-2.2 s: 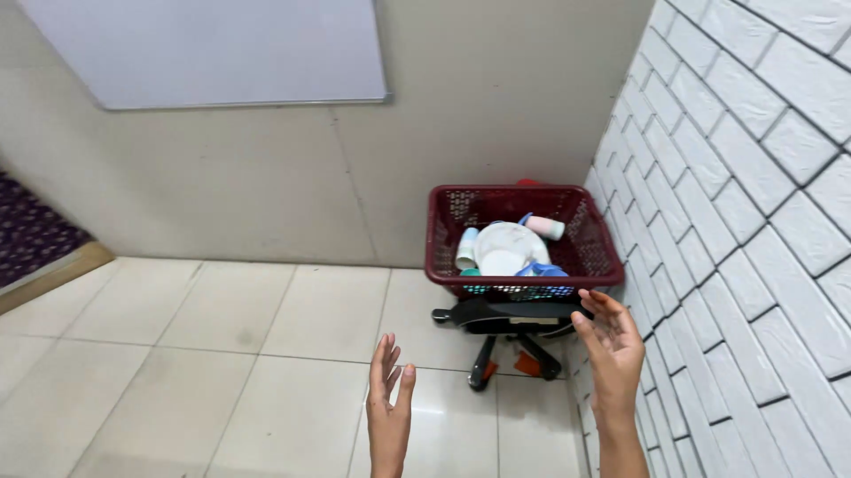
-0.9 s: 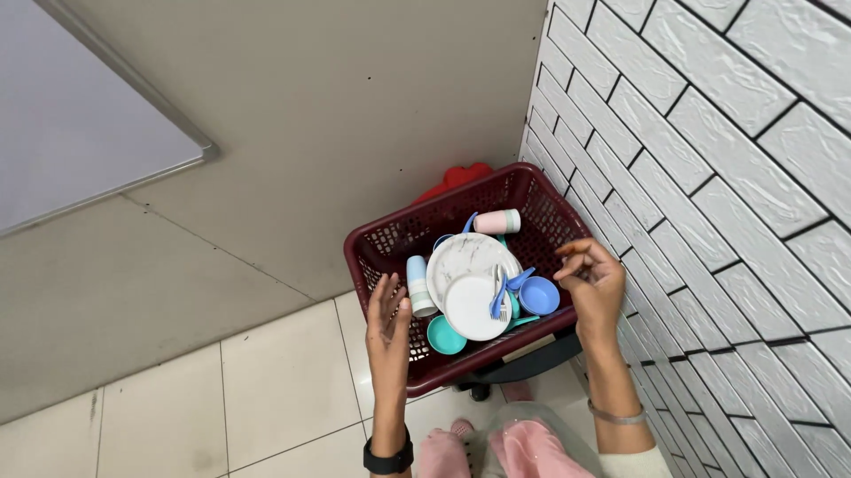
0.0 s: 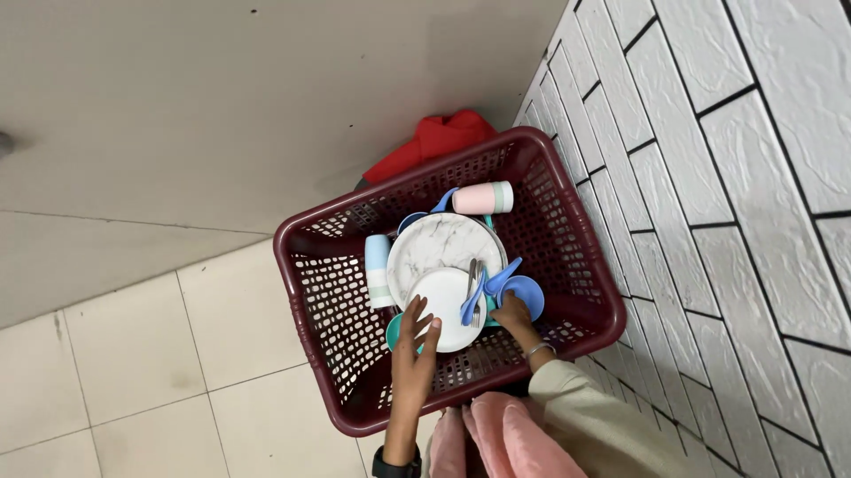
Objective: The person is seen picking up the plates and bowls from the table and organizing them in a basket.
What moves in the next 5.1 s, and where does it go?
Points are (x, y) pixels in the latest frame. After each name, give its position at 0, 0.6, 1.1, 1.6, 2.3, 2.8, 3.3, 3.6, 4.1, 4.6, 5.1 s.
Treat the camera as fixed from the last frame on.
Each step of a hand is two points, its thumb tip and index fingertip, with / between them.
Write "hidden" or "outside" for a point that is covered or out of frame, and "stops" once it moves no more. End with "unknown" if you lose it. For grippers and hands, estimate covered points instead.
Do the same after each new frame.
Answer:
blue plastic bowl: (524, 296) (485, 311) (329, 426) outside outside outside outside outside outside outside outside
left hand: (436, 322)/(417, 296) (407, 345)/(385, 324) outside outside outside outside outside outside outside outside outside
right hand: (494, 313)/(511, 292) (469, 318)/(489, 285) (349, 447)/(344, 425) outside outside outside outside outside outside outside outside

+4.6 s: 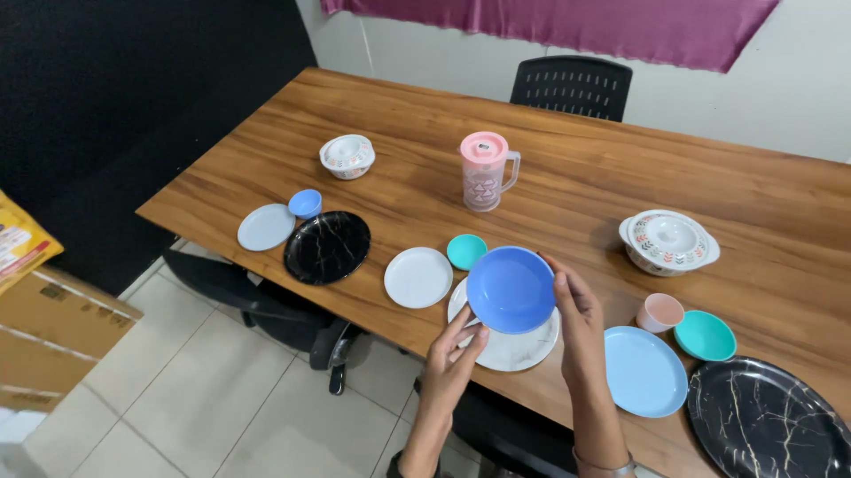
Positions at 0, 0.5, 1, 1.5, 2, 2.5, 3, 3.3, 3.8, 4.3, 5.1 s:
blue plastic bowl: (511, 289) (485, 249) (448, 298) (433, 301) (427, 296) (416, 288) (289, 274) (97, 261) outside (0, 155) (163, 133)
left hand: (486, 330)/(474, 302) (459, 262)/(459, 241) (428, 298)/(435, 287) (416, 309)/(423, 301) (412, 304)/(419, 296) (394, 296)/(396, 283) (257, 287)/(261, 273) (72, 296)/(62, 276) outside outside (154, 138)/(163, 130)
right hand: (558, 274)/(542, 258) (519, 248)/(519, 235) (450, 313)/(474, 306) (431, 309)/(454, 299) (425, 308)/(445, 295) (422, 310)/(439, 293) (302, 293)/(323, 273) (110, 260)/(131, 240) outside/(11, 255) (10, 159)/(33, 151) (147, 134)/(177, 130)

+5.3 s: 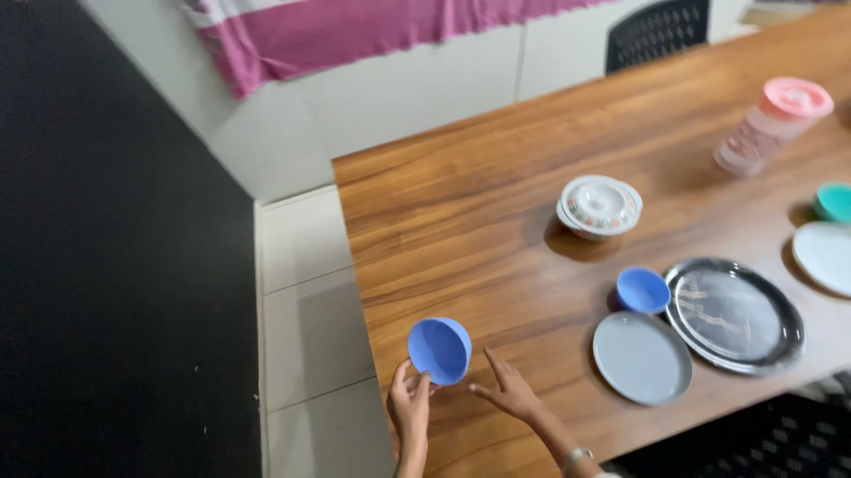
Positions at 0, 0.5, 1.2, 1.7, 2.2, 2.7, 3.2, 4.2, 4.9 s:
blue plastic bowl: (439, 351) (451, 332) (435, 322) (435, 322) hidden hidden hidden hidden hidden
left hand: (426, 371)/(414, 358) (439, 349)/(431, 343) (463, 377)/(450, 370) (562, 366)/(557, 358) outside unknown
right hand: (474, 383)/(489, 347) (492, 442)/(487, 373) (496, 430)/(488, 381) (575, 453)/(579, 436) outside unknown

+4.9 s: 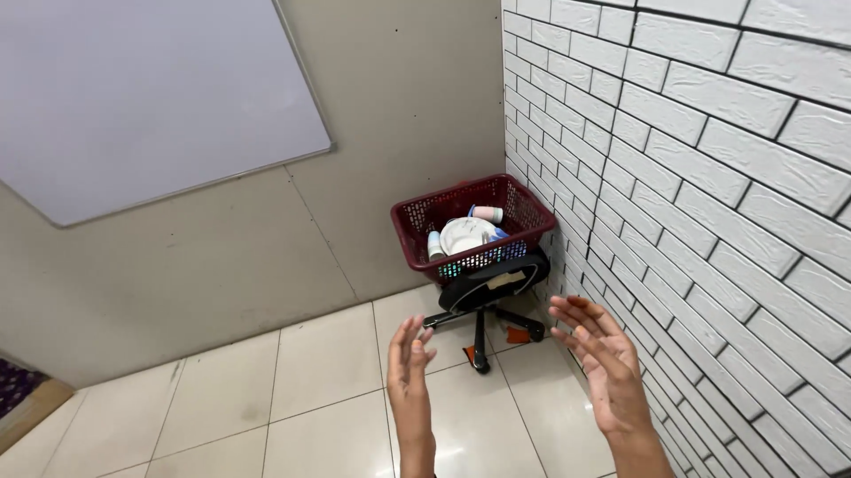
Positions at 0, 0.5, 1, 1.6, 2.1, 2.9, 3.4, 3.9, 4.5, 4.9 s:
small white plate: (465, 246) (465, 246) (465, 246) (465, 246) (465, 246) (463, 239) (453, 221) (440, 232) (442, 237) (441, 242)
left hand: (417, 338)/(411, 318) (398, 214)/(398, 208) (416, 159)/(420, 160) (451, 186)/(453, 193) (459, 246)/(460, 247) (442, 241)/(447, 242) (450, 215)/(452, 217) (440, 215)/(443, 218) (452, 246)/(444, 250) (450, 244)/(445, 245)
right hand: (575, 329)/(570, 299) (507, 182)/(510, 171) (490, 149)/(494, 143) (475, 195)/(483, 195) (453, 252)/(461, 248) (452, 256)/(461, 252) (450, 253)/(469, 242) (449, 240)/(462, 242) (444, 241)/(451, 237) (441, 246)/(451, 237)

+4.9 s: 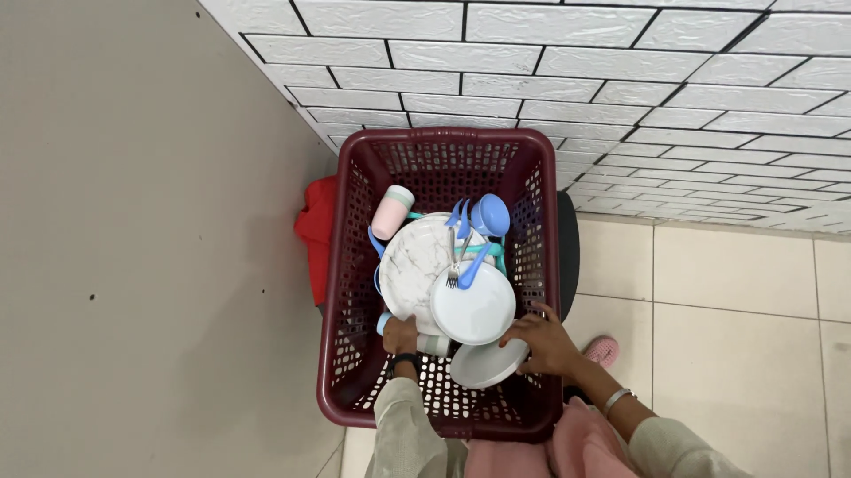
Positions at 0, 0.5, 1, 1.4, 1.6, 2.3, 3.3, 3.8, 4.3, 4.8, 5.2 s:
large white marble-pattern plate: (423, 270) (389, 332) outside hidden hidden hidden hidden hidden hidden hidden hidden
small white plate: (488, 362) (490, 368) outside hidden hidden hidden hidden hidden hidden hidden hidden
left hand: (414, 315)/(404, 322) (374, 343)/(363, 334) outside outside outside outside unknown
right hand: (520, 376)/(502, 346) (517, 375)/(499, 342) outside unknown

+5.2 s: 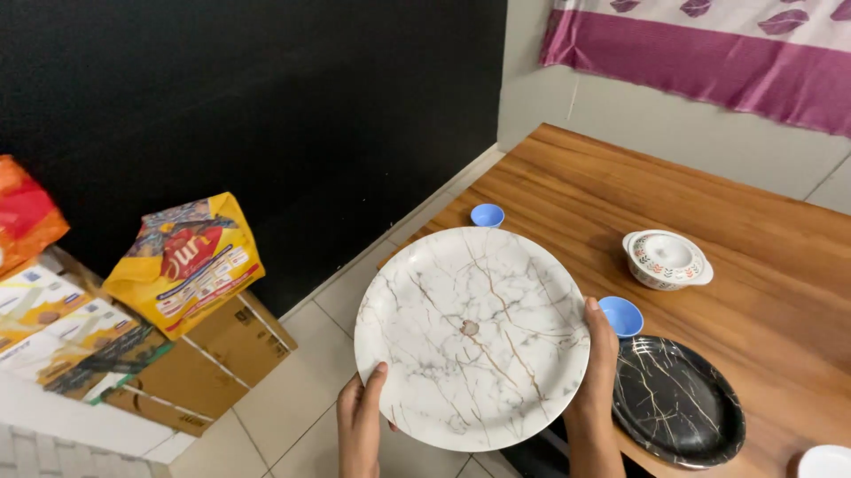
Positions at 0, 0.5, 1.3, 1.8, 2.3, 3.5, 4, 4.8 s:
large white marble-pattern plate: (472, 336) (493, 263) (447, 275) (447, 269) (460, 268) (466, 272) (486, 271) (486, 271)
left hand: (381, 366)/(394, 378) (418, 239)/(423, 256) (411, 230)/(416, 240) (416, 249)/(421, 254) (425, 260)/(429, 269) (433, 265)/(430, 277) (432, 262)/(421, 255) (570, 290)/(586, 299)
right hand: (591, 303)/(561, 303) (565, 236)/(555, 233) (456, 269)/(468, 283) (437, 268)/(458, 277) (420, 282)/(446, 268) (432, 299)/(450, 280) (440, 271)/(462, 265) outside

